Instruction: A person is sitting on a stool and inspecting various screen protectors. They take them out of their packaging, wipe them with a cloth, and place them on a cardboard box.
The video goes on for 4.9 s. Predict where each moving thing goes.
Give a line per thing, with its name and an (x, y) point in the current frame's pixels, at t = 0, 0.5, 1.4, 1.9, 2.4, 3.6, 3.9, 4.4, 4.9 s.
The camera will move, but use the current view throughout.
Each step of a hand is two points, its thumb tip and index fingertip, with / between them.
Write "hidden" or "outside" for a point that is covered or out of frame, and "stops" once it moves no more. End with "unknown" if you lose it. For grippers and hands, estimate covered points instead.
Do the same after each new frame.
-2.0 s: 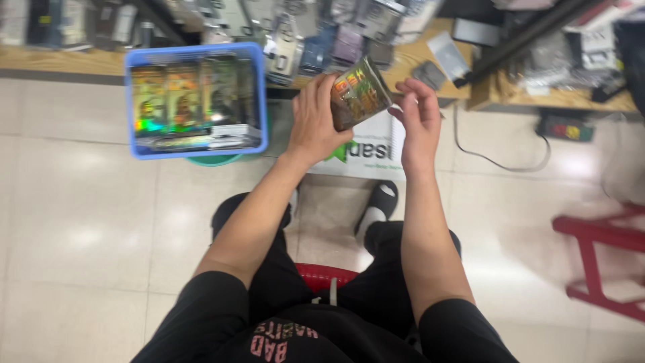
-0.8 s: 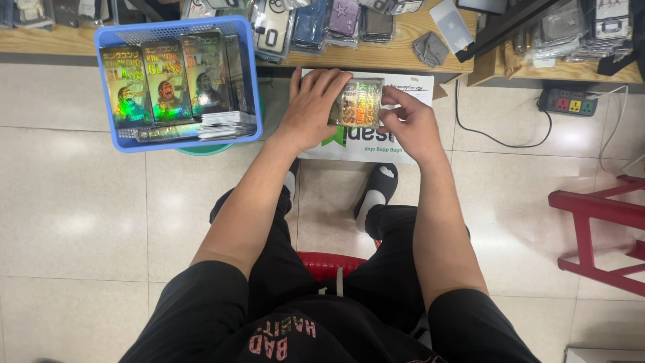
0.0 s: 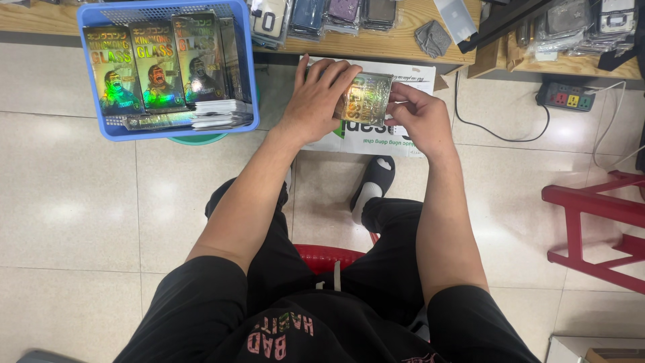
holographic gold screen protector package: (356, 97) (355, 97) (366, 107) (376, 129) (382, 107) (337, 61) (327, 58) (322, 61) (333, 102)
stack of white-sleeved screen protectors: hidden hidden hidden hidden hidden (386, 91) (376, 87) (435, 53) (414, 61)
left hand: (339, 120)/(361, 75) (334, 120)/(361, 77) (345, 139)/(367, 88) (361, 157)/(378, 124) (392, 143)/(361, 53) (299, 63)/(303, 49) (282, 46)/(292, 45) (289, 46)/(306, 47) (323, 63)/(287, 51)
right hand: (392, 113)/(391, 93) (396, 115)/(387, 97) (395, 98)/(400, 86) (380, 88)/(385, 106) (395, 105)/(391, 109) (409, 88)/(405, 88) (393, 98)/(397, 93) (457, 80)/(455, 80) (438, 83)/(443, 84)

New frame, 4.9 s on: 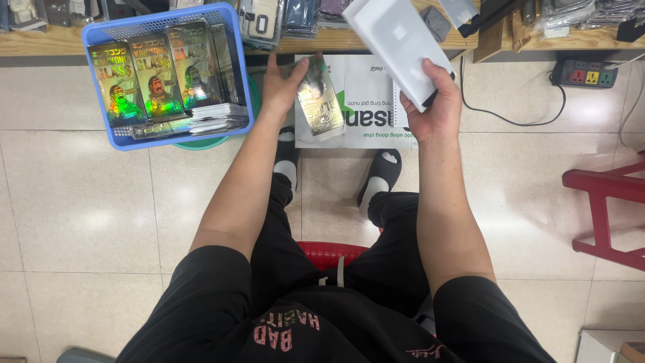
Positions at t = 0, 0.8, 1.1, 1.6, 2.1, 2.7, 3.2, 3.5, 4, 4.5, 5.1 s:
holographic gold screen protector package: (319, 97) (306, 83) (306, 83) (306, 83) (306, 83) (306, 83) (306, 83) (306, 83) (306, 83) (306, 83) (318, 93)
stack of white-sleeved screen protectors: (400, 47) (370, 87) (382, 106) (363, 115) (361, 120) (357, 119) (353, 121) (351, 118) (351, 120) (351, 123) (376, 51)
left hand: (310, 59)/(276, 50) (337, 75)/(339, 91) (366, 106)/(395, 112) (373, 132)/(385, 127) (370, 135)/(384, 127) (364, 136)/(375, 127) (362, 131)/(374, 115) (359, 127)/(372, 113) (360, 129)/(370, 116) (360, 131)/(369, 117) (317, 61)/(318, 83)
right hand: (426, 68)/(432, 69) (402, 73)/(417, 48) (392, 89)/(409, 53) (382, 96)/(377, 73) (380, 99)/(388, 58) (377, 102)/(386, 60) (372, 103)/(386, 56) (364, 106)/(366, 80) (368, 102)/(382, 58) (365, 110)/(366, 86) (381, 77)/(381, 68)

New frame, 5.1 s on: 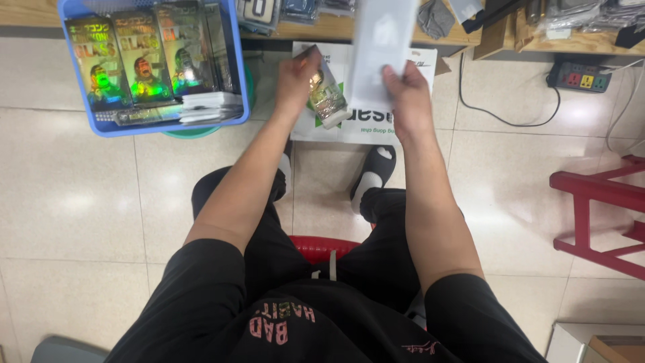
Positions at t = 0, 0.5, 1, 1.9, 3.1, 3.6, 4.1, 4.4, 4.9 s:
holographic gold screen protector package: (324, 89) (305, 73) (338, 77) (358, 129) (358, 129) hidden hidden hidden hidden
stack of white-sleeved screen protectors: (383, 45) (443, 42) (434, 47) (387, 55) (358, 125) (351, 115) (322, 98) (309, 76) (325, 84)
single translucent white sleeve: hidden hidden hidden hidden (437, 45) (435, 49) (436, 47) (431, 49) (368, 54)
left hand: (321, 52)/(321, 75) (324, 111)/(325, 92) (344, 118)/(338, 97) (337, 67)/(352, 71) (357, 137)/(356, 118) (346, 132)/(347, 102) (337, 117)/(308, 81) (328, 88)/(287, 61) (339, 44)/(353, 43)
right hand: (387, 73)/(387, 63) (434, 66)/(433, 58) (427, 65)/(424, 59) (386, 80)/(383, 72) (447, 64)/(447, 68) (448, 61)/(446, 66) (449, 63)/(448, 68) (445, 64)/(444, 70) (387, 80)/(393, 85)

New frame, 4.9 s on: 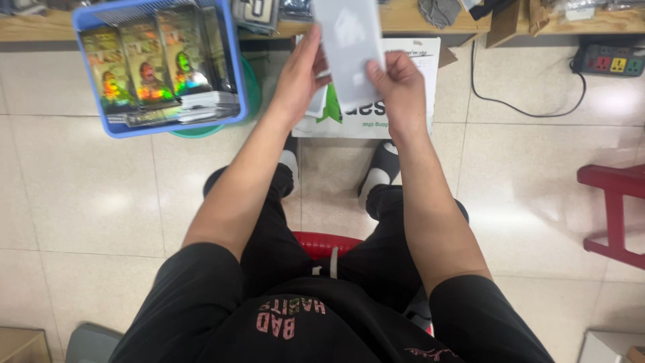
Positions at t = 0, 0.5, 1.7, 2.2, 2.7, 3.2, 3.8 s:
single translucent white sleeve: (350, 42) (332, 106) (336, 115) (334, 111) (305, 59) hidden hidden
black screen protector with gorilla print: hidden hidden (358, 108) (356, 104) (320, 62) (268, 42) (276, 44)
left hand: (319, 35)/(338, 33) (355, 106)/(356, 102) (343, 58)/(381, 76) (350, 63)/(385, 92) (283, 27)/(330, 37) (207, 18)/(271, 5) (225, 27)/(285, 11)
right hand: (371, 68)/(377, 73) (358, 79)/(357, 74) (373, 63)/(370, 66) (377, 59)/(377, 45) (307, 116)/(305, 73) (302, 119)/(296, 80) (302, 115)/(309, 69)

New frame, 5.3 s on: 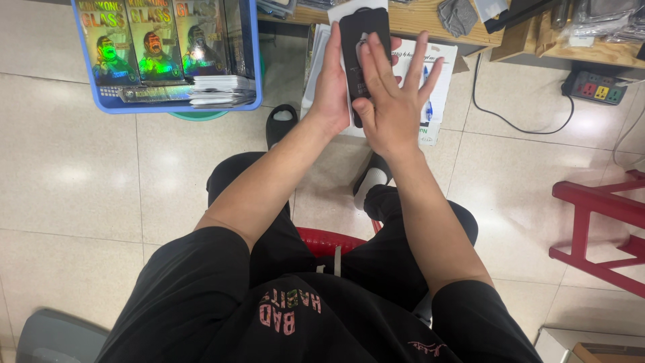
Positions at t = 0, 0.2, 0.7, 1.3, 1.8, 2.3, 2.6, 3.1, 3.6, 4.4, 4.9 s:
single translucent white sleeve: (349, 69) (347, 55) (357, 60) (371, 67) (322, 39) (362, 51) (369, 47) (349, 19) (366, 26) (399, 49) (385, 86)
black screen protector with gorilla print: (368, 67) (370, 68) (398, 96) (381, 86) (341, 37) (388, 29) (359, 42) (330, 33) (344, 46) (373, 62) (389, 88)
left hand: (336, 30)/(389, 35) (341, 41)/(382, 47) (390, 67)/(396, 36) (383, 48)/(385, 51) (310, 6)/(345, 20) (339, 15)/(388, 15) (332, 18)/(381, 32) (287, 12)/(356, 15) (307, 21)/(364, 22) (345, 37)/(394, 43) (385, 50)/(401, 62)
right hand: (358, 110)/(365, 51) (349, 116)/(363, 56) (385, 103)/(391, 44) (412, 90)/(422, 32) (375, 90)/(375, 67) (414, 71)/(416, 51) (359, 96)/(360, 70) (345, 124)/(347, 68) (362, 107)/(368, 50) (354, 124)/(360, 58) (417, 90)/(439, 28)

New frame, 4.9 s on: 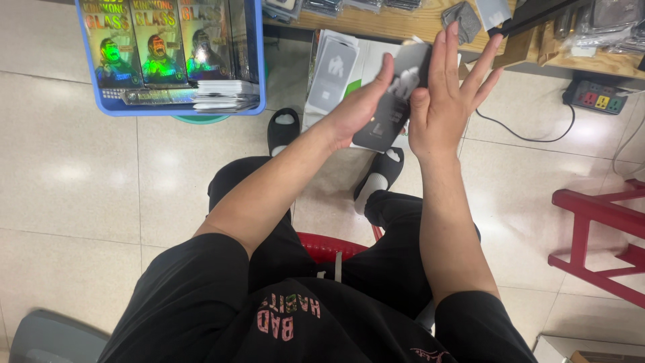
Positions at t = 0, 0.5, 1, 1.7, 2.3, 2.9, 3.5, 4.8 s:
single translucent white sleeve: (389, 95) (381, 79) (372, 62) (396, 118) (392, 108) (385, 107) (383, 110) (382, 70)
black screen protector with gorilla print: (393, 97) (349, 49) (394, 52) (467, 89) (498, 67) (474, 69) (427, 67) hidden
left hand: (391, 60)/(405, 70) (313, 17)/(367, 30) (354, 36)/(391, 27) (413, 110)/(418, 116) (407, 109)/(405, 107) (407, 104)/(406, 102) (409, 93)/(400, 110) (316, 25)/(319, 23)
right hand: (422, 100)/(444, 39) (356, 112)/(397, 62) (410, 91)/(411, 66) (497, 64)/(523, 58) (544, 71)/(554, 78) (518, 68)/(536, 64) (454, 75)/(456, 55) (366, 76)/(376, 84)

